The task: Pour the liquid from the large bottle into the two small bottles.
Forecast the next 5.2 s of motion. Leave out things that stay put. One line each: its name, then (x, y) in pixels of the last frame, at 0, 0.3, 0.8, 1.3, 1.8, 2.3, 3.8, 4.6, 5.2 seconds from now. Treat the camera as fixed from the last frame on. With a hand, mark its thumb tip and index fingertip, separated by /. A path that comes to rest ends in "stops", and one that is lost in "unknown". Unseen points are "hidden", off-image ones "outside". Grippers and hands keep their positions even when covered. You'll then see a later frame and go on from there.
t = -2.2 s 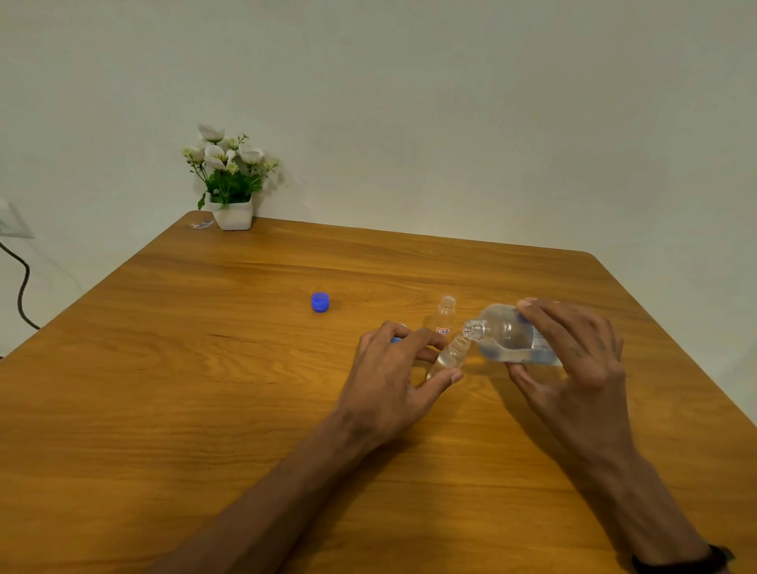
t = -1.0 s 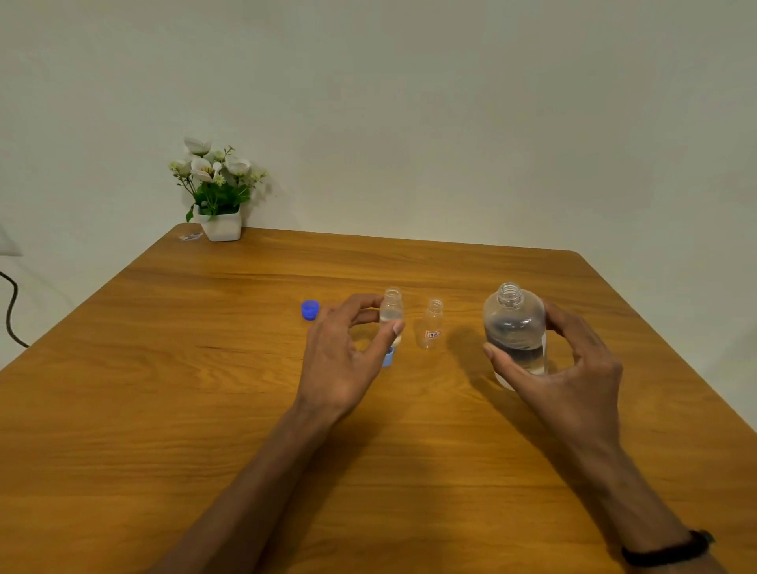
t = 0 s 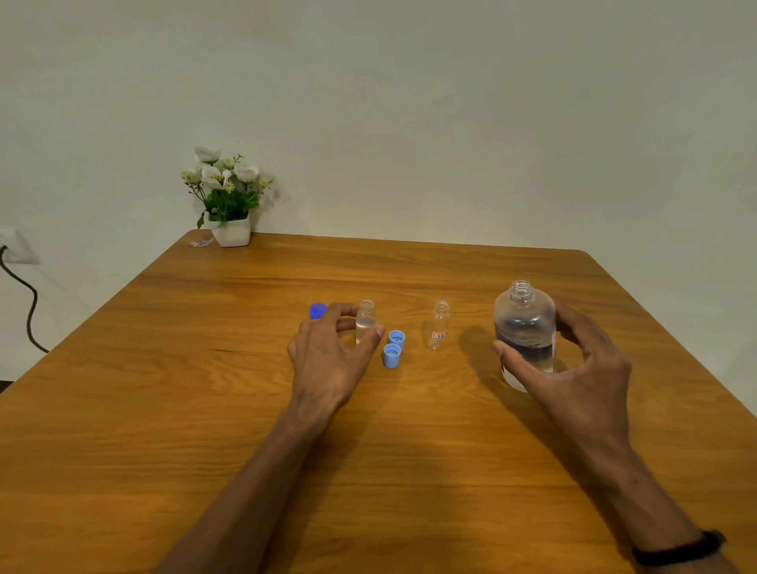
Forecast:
large clear plastic bottle: (525, 335) (525, 334) (528, 331) (535, 328) stops
small clear bottle with red label: (438, 325) (438, 325) (438, 325) (465, 330) (480, 342) stops
left hand: (382, 320)/(356, 304) (401, 322)/(373, 297) (452, 319)/(420, 293) (475, 336)/(455, 315) (492, 347)/(474, 323) (491, 349)/(472, 326) stops
right hand: (499, 354)/(543, 302) (500, 353)/(544, 299) (502, 353)/(551, 303) (507, 353)/(556, 296) (520, 357)/(554, 297) (527, 356)/(555, 296) (532, 354)/(554, 294) stops

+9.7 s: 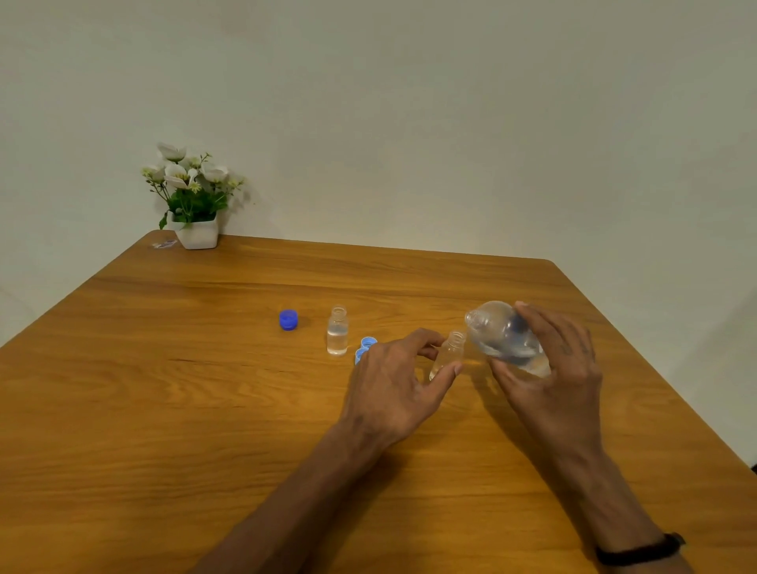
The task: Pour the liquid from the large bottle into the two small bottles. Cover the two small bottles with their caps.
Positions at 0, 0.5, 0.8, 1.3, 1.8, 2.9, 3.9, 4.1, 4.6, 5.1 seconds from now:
large clear plastic bottle: (507, 335) (518, 338) (521, 341) (530, 335) stops
small clear bottle with red label: (447, 355) (438, 357) (438, 360) (436, 379) (436, 379) (439, 360) (422, 342) (406, 331) (415, 340) (422, 341)
light blue cap: (360, 354) (360, 354) (360, 354) (360, 354) (361, 364) (462, 330) (431, 312) (414, 301) (422, 310) (424, 313)
left hand: (460, 359)/(442, 334) (450, 360)/(435, 336) (456, 358)/(431, 334) (379, 364)/(367, 346) (379, 361)/(370, 341) (455, 370)/(441, 335) (436, 344)/(423, 320) (422, 332)/(405, 310) (428, 341)/(414, 319) (429, 345)/(417, 323)
right hand: (491, 362)/(525, 306) (495, 342)/(541, 306) (497, 347)/(548, 310) (479, 384)/(503, 369) (412, 364)/(422, 350) (459, 344)/(475, 318) (464, 293)/(473, 276) (450, 292)/(442, 270) (428, 315)/(432, 286) (441, 310)/(455, 282)

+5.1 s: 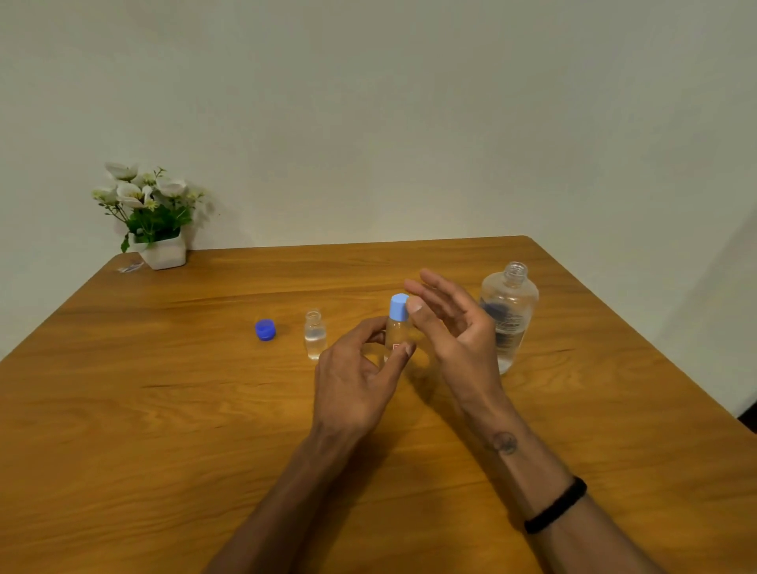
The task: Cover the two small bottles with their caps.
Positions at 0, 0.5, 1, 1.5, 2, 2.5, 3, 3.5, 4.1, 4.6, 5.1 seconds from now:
small clear bottle with red label: (396, 336) (399, 338) (401, 339) (400, 340) (399, 338) (401, 340) (402, 342) (392, 338) (238, 366) stops
light blue cap: (400, 307) (400, 310) (403, 312) (402, 311) (402, 309) (406, 310) (408, 314) (400, 302) (233, 339) stops
light blue cap: (347, 344) (347, 344) (347, 344) (347, 344) (347, 344) (347, 344) (347, 344) (347, 344) (347, 344) (362, 316) (368, 303)
left hand: (407, 338)/(393, 317) (409, 342)/(394, 316) (414, 344)/(396, 319) (414, 343)/(396, 317) (413, 341)/(396, 317) (417, 343)/(404, 320) (418, 346)/(400, 327) (409, 333)/(388, 315) (259, 358)/(236, 342) (256, 363)/(215, 334) (334, 336)/(301, 312)
right hand: (414, 302)/(426, 272) (417, 306)/(424, 284) (408, 311)/(418, 283) (424, 308)/(415, 285) (411, 311)/(421, 288) (419, 311)/(412, 290) (407, 316)/(417, 289) (411, 301)/(421, 280) (348, 359)/(356, 313) (357, 324)/(362, 292) (361, 313)/(370, 289)

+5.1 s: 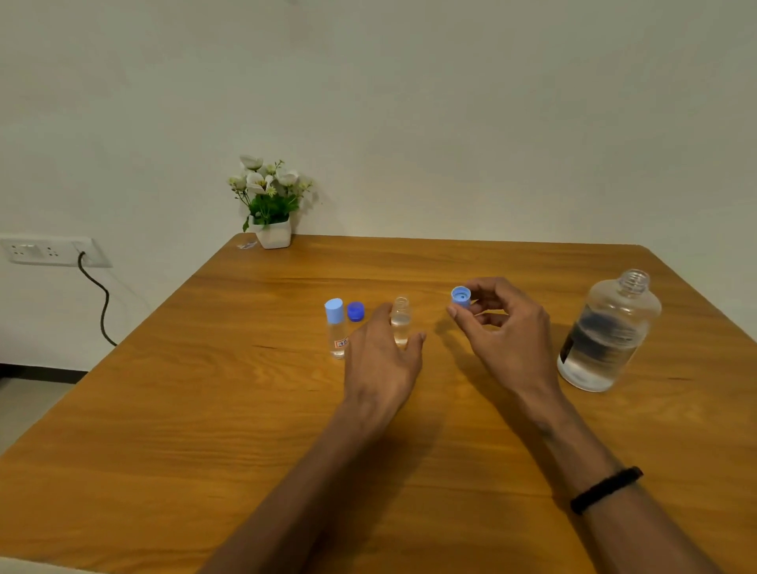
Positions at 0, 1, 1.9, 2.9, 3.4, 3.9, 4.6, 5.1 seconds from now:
small clear bottle: (401, 322) (424, 327) (436, 330) (438, 334) stops
light blue cap: (460, 297) (443, 299) (450, 298) (450, 305) stops
left hand: (421, 326)/(391, 299) (439, 327)/(420, 304) (451, 334)/(438, 308) (456, 335)/(438, 310) (455, 332)/(437, 306) (453, 331)/(438, 309) (454, 332)/(436, 308) (458, 335)/(441, 310)
right hand: (451, 306)/(463, 284) (447, 306)/(448, 268) (447, 300)/(450, 284) (451, 302)/(469, 262) (455, 314)/(458, 274) (453, 311)/(462, 265) (457, 307)/(462, 273) (462, 299)/(455, 281)

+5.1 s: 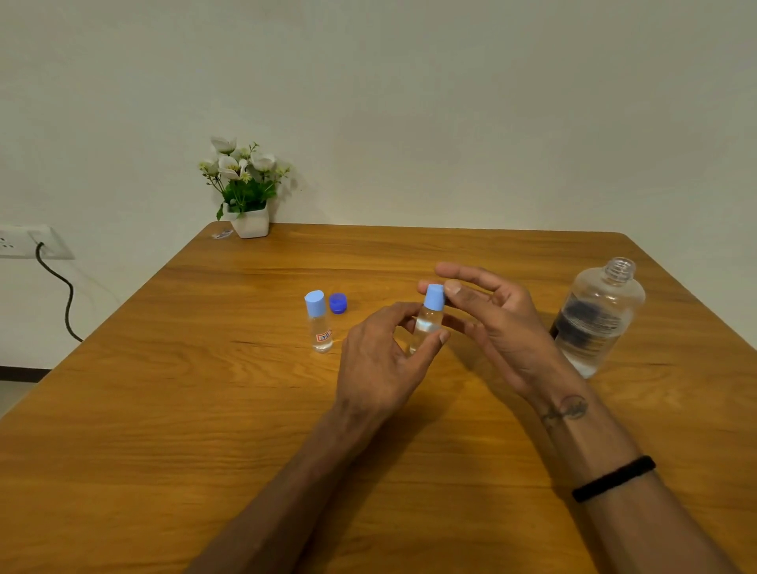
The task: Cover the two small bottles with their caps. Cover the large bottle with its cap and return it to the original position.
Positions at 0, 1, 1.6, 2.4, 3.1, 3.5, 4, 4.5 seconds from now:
small clear bottle: (426, 325) (422, 326) (381, 358) (353, 362) stops
light blue cap: (434, 297) (429, 297) (390, 327) (351, 335) stops
dark blue cap: (338, 303) (338, 303) (338, 303) (450, 260) (671, 252) (644, 255) (630, 263) (629, 259)
left hand: (444, 327)/(426, 301) (439, 328)/(422, 311) (396, 351)/(380, 335) (437, 407)/(407, 356) (647, 342)/(572, 269) (635, 329)/(574, 270) (638, 326)/(571, 270) (642, 337)/(583, 269)
right hand: (448, 289)/(440, 270) (425, 306)/(431, 282) (360, 295)/(345, 267) (443, 264)/(429, 243) (647, 260)/(662, 245) (621, 260)/(633, 240) (603, 259)/(621, 250) (609, 292)/(659, 239)

